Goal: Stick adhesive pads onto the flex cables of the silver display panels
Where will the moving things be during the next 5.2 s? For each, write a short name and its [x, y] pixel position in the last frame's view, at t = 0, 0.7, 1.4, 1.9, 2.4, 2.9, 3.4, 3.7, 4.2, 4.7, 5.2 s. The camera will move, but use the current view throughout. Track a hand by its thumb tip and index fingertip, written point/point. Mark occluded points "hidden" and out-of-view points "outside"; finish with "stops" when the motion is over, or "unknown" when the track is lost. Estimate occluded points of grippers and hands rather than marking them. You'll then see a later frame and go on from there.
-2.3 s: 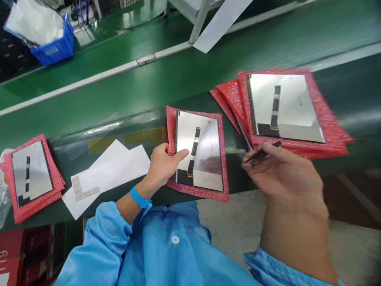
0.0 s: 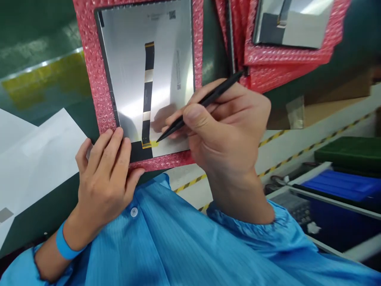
black tweezers: [201, 105] [198, 108] [200, 107] [224, 107] [215, 118] [57, 189] outside outside [83, 158] [182, 109] [181, 104]
silver display panel on pink bubble wrap: [148, 78] [155, 92] [155, 91] [153, 85] [152, 91] [147, 109] [147, 109] [147, 109] [147, 109] [152, 84] [155, 77]
small yellow tape piece: [151, 144] [153, 142] [153, 142] hidden hidden hidden [142, 162] [142, 162] [142, 162] hidden hidden
grey adhesive pad: hidden hidden hidden hidden hidden [10, 232] [10, 232] [11, 233] [77, 187] [154, 148] [149, 145]
left hand: [138, 167]/[134, 141] [140, 172]/[140, 140] [139, 174]/[147, 143] [138, 168]/[156, 144] [163, 180]/[150, 147] [17, 226]/outside [18, 223]/[9, 209] [19, 222]/[11, 207] unknown
right hand: [183, 97]/[191, 109] [166, 110]/[176, 118] [164, 109]/[175, 118] [201, 99]/[209, 108] [199, 108]/[215, 119] [39, 192]/[54, 181] outside outside/[2, 214] [54, 166]/[99, 146] [158, 107]/[170, 110] [156, 105]/[169, 113]

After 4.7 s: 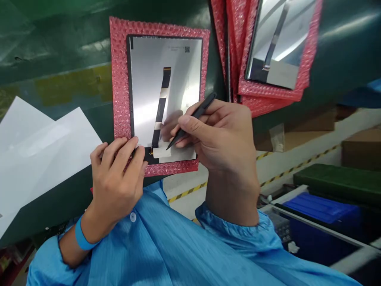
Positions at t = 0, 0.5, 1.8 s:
black tweezers: [192, 121] [191, 116] [210, 118]
right hand: [172, 117]/[180, 121] [169, 115]/[180, 123] [184, 118]/[190, 121]

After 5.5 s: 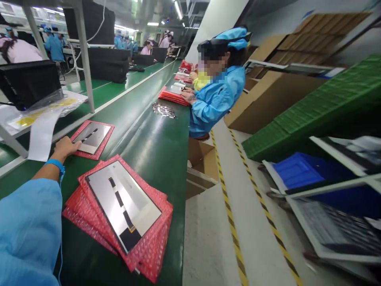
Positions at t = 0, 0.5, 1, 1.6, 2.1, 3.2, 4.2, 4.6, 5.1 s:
silver display panel on pink bubble wrap: [92, 138] [73, 145] [27, 161] outside outside outside outside outside outside

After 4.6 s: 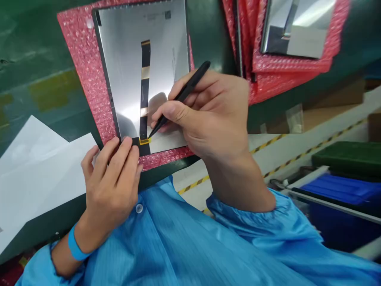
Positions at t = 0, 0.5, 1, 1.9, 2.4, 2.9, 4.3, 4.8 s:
black tweezers: [180, 98] [188, 96] [186, 99] [195, 96] hidden hidden [14, 222] [176, 107]
silver display panel on pink bubble wrap: [146, 78] [151, 84] [152, 89] [151, 88] [141, 100] [106, 151] [106, 151] [138, 89]
small yellow tape piece: [145, 141] [149, 138] [148, 139] [147, 140] [149, 148] [145, 148] stops
grey adhesive pad: hidden hidden hidden hidden outside outside outside [147, 147]
left hand: [133, 166]/[136, 151] [135, 165]/[139, 148] [136, 166]/[140, 149] [142, 167]/[150, 145] [154, 176]/[136, 149] [46, 228]/[12, 213] [12, 235]/outside [123, 165]/[133, 150]
right hand: [151, 104]/[170, 105] [155, 100]/[178, 113] [152, 103]/[172, 109] [161, 96]/[176, 106] unknown

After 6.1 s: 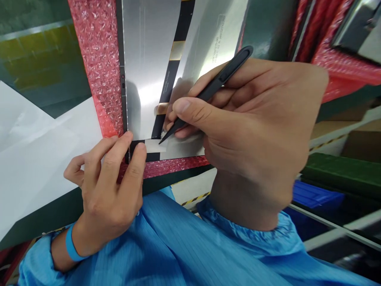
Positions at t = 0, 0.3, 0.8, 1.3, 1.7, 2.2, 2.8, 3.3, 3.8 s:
black tweezers: [206, 95] [206, 95] [208, 94] [239, 96] [235, 98] [108, 144] hidden outside outside
silver display panel on pink bubble wrap: [179, 64] [178, 68] [179, 71] [183, 55] [188, 47] [157, 103] hidden outside outside
left hand: [133, 168]/[151, 147] [133, 168]/[148, 150] [137, 165]/[150, 147] [160, 170]/[160, 143] [138, 175]/[134, 150] [144, 90]/[118, 92] unknown
right hand: [161, 98]/[185, 103] [158, 103]/[183, 108] [158, 94]/[181, 103] [202, 96]/[217, 109] [201, 91]/[217, 102] unknown

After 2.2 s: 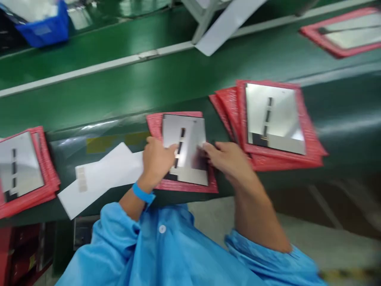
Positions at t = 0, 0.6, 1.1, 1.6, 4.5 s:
black tweezers: [167, 154] [104, 155] [68, 166] [67, 165] [232, 123]
silver display panel on pink bubble wrap: [184, 151] [22, 148] [36, 183] [36, 179] hidden
silver display panel on pink bubble wrap: [351, 32] hidden hidden hidden outside
stack of display panels in pink bubble wrap: [25, 173] [25, 173] [25, 173] [18, 198] hidden
left hand: [179, 146]/[167, 145] [17, 158]/[17, 153] [22, 180]/[21, 180] [33, 176]/[41, 175] outside

